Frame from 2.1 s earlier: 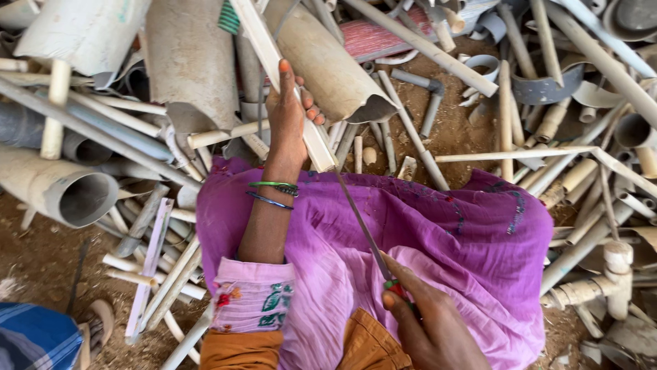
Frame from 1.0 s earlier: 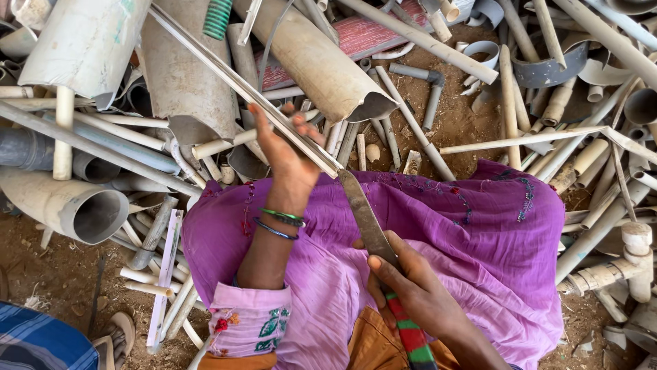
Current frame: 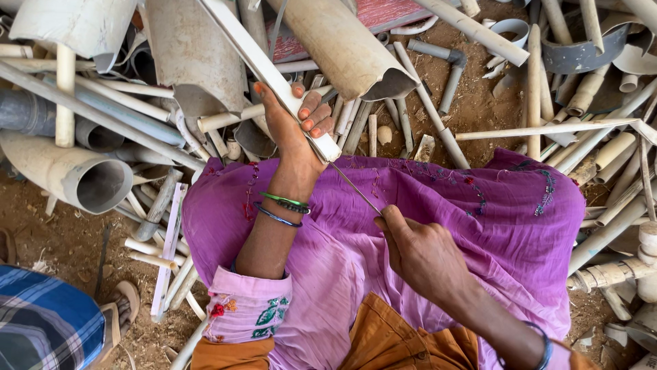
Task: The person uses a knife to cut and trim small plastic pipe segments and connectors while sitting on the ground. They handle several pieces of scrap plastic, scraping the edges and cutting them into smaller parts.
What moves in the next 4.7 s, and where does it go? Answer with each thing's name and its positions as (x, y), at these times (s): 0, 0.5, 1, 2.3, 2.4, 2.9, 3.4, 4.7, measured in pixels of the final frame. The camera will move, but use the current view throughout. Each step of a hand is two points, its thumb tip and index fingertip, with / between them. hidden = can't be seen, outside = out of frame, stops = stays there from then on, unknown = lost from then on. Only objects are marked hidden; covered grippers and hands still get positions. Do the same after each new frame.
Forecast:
knife with red and green handle: (378, 213) (377, 212) (374, 234) (380, 215) (382, 217) (386, 223) (388, 208) (387, 236)
white rectangular plastic channel: (269, 74) (266, 77) (279, 76) (294, 89) (293, 89) (314, 102) (312, 106) (325, 110)
left hand: (254, 83)/(295, 96) (254, 82)/(294, 99) (266, 83)/(301, 102) (266, 81)/(306, 94) (266, 82)/(307, 93) (273, 82)/(315, 92) (270, 82)/(310, 94) (295, 73)/(322, 90)
right hand: (382, 228)/(391, 230) (383, 221)/(386, 228) (360, 225)/(358, 240) (378, 227)/(382, 224) (380, 226)/(384, 224) (378, 231)/(385, 235) (393, 215)/(393, 198) (384, 248)/(376, 236)

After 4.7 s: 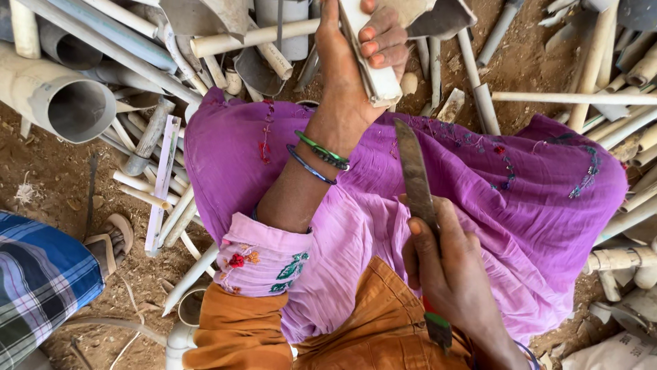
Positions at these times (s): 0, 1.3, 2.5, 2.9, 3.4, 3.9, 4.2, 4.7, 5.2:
knife with red and green handle: (422, 211) (414, 204) (433, 203) (436, 198) (438, 190) (433, 214) (440, 208) (428, 204) (429, 196)
white rectangular plastic channel: (364, 41) (384, 42) (397, 53) (398, 58) (387, 48) (373, 39) (374, 48) (385, 57) (386, 63)
left hand: outside/(366, 10) outside/(377, 22) outside/(394, 33) outside/(394, 35) (346, 9)/(391, 32) (344, 12)/(387, 40) (343, 12)/(388, 41) (353, 14)/(393, 45) (354, 18)/(391, 44)
right hand: (416, 224)/(407, 209) (406, 220)/(404, 203) (426, 219)/(425, 209) (431, 212)/(438, 187) (436, 206)/(441, 185) (429, 204)/(407, 202) (438, 227)/(433, 212) (431, 226)/(435, 200) (436, 224)/(439, 199)

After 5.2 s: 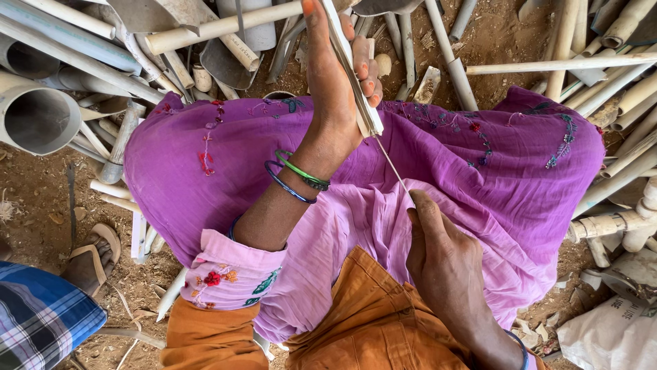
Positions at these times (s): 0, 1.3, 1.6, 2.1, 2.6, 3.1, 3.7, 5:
knife with red and green handle: (406, 191) (402, 225) (483, 206) (443, 177) (453, 179) (459, 164) (450, 174) (468, 188)
white rectangular plastic channel: (347, 57) (394, 73) (388, 71) (455, 98) (466, 114) (481, 109) (477, 111) (495, 127)
left hand: (305, 12)/(351, 36) (357, 24)/(409, 71) (373, 11)/(417, 55) (468, 115)/(450, 120) (493, 180)/(502, 163) (491, 194)/(464, 181) (490, 188)/(476, 179) (524, 195)/(498, 165)
right hand: (415, 219)/(416, 194) (397, 238)/(380, 227) (447, 219)/(432, 206) (465, 145)/(443, 141) (470, 141)/(456, 145) (468, 137)/(457, 136) (465, 137)/(454, 137) (490, 138)/(472, 132)

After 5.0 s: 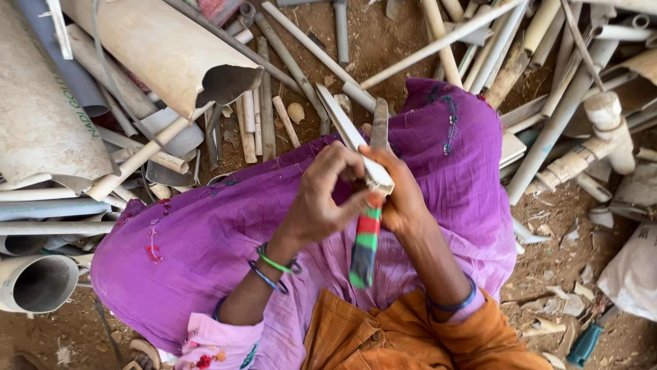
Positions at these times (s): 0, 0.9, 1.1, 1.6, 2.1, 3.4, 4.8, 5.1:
knife with red and green handle: (374, 193) (354, 213) (367, 237) hidden hidden (292, 173) (321, 200) (296, 198)
white rectangular plastic channel: (354, 141) (326, 196) (326, 190) (301, 183) (297, 177) (294, 200) (308, 220) (299, 222)
left hand: (382, 199)/(358, 179) (296, 191)/(311, 189) (301, 179)/(305, 181) (280, 196)/(294, 165) (285, 172)/(296, 167) (257, 158)/(268, 157) (278, 205)/(310, 207) (260, 184)/(289, 190)
right hand: (368, 145)/(356, 144) (344, 187)/(325, 175) (306, 236)/(326, 185) (293, 214)/(314, 193) (295, 201)/(315, 182) (280, 217)/(295, 197) (283, 216)/(307, 198) (278, 226)/(293, 204)

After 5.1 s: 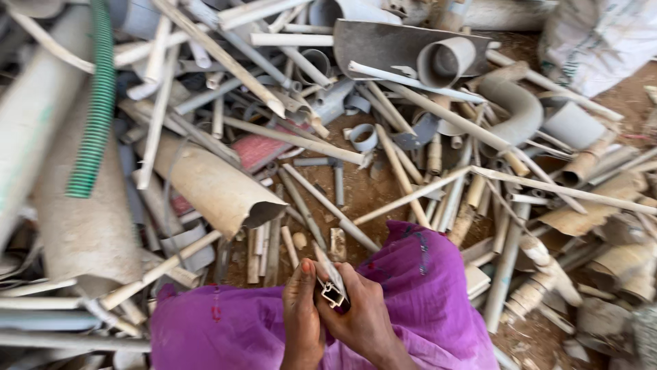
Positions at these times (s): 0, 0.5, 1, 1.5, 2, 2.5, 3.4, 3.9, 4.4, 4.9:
knife with red and green handle: (331, 272) (351, 255) (449, 260) (477, 317) (467, 314) (454, 271) (433, 269) (434, 270) (416, 279) (373, 310)
white rectangular plastic channel: (332, 294) (346, 273) (398, 272) (414, 311) (417, 313) (426, 284) (412, 284) (410, 286) (395, 299) (306, 251)
left hand: (303, 266)/(322, 271) (308, 231)/(320, 234) (367, 205)/(369, 203) (278, 243)/(294, 251) (373, 248)/(367, 231) (415, 301)/(417, 278) (400, 282)/(394, 269) (398, 276)/(395, 266) (392, 310)/(399, 284) (294, 258)/(284, 245)
right hand: (317, 295)/(329, 277) (338, 276)/(351, 272) (407, 267)/(417, 268) (435, 326)/(446, 317) (423, 321)/(430, 307) (412, 294)/(422, 281) (397, 283)/(405, 279) (393, 289)/(404, 275) (394, 308)/(384, 280) (373, 302)/(371, 288)

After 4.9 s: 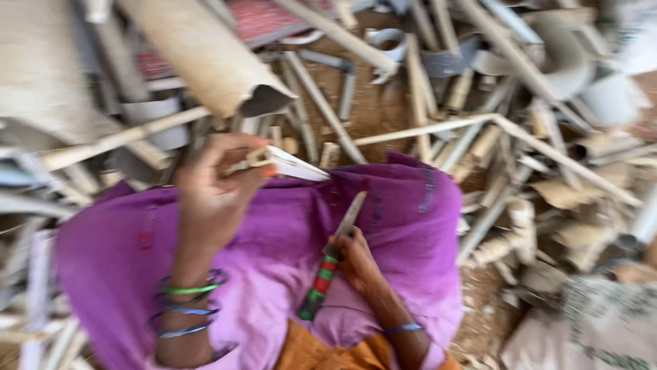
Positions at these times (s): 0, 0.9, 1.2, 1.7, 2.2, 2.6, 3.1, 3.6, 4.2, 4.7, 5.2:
knife with red and green handle: (335, 247) (398, 257) (342, 212) (344, 203) (363, 222) (347, 223) (346, 203) (351, 187) (453, 201) (356, 230) (334, 219)
white rectangular plastic channel: (285, 164) (314, 179) (315, 184) (313, 182) (321, 182) (325, 201) (328, 204) (338, 209) (338, 215) (337, 220) (331, 224)
left hand: (269, 168)/(258, 147) (304, 185)/(291, 154) (305, 190)/(298, 161) (306, 187)/(302, 163) (310, 180)/(302, 157) (322, 205)/(316, 178) (330, 216)/(321, 184) (334, 225)/(329, 198) (330, 233)/(323, 208) stops
right hand: (338, 239)/(339, 225) (342, 239)/(368, 196) (343, 243)/(358, 207) (349, 248)/(356, 236) (365, 265)/(366, 258) (359, 251)/(361, 249) (365, 242)/(365, 242) (362, 260)/(369, 250) (380, 273)/(396, 263) (357, 274)/(365, 272) (347, 271)/(354, 262)

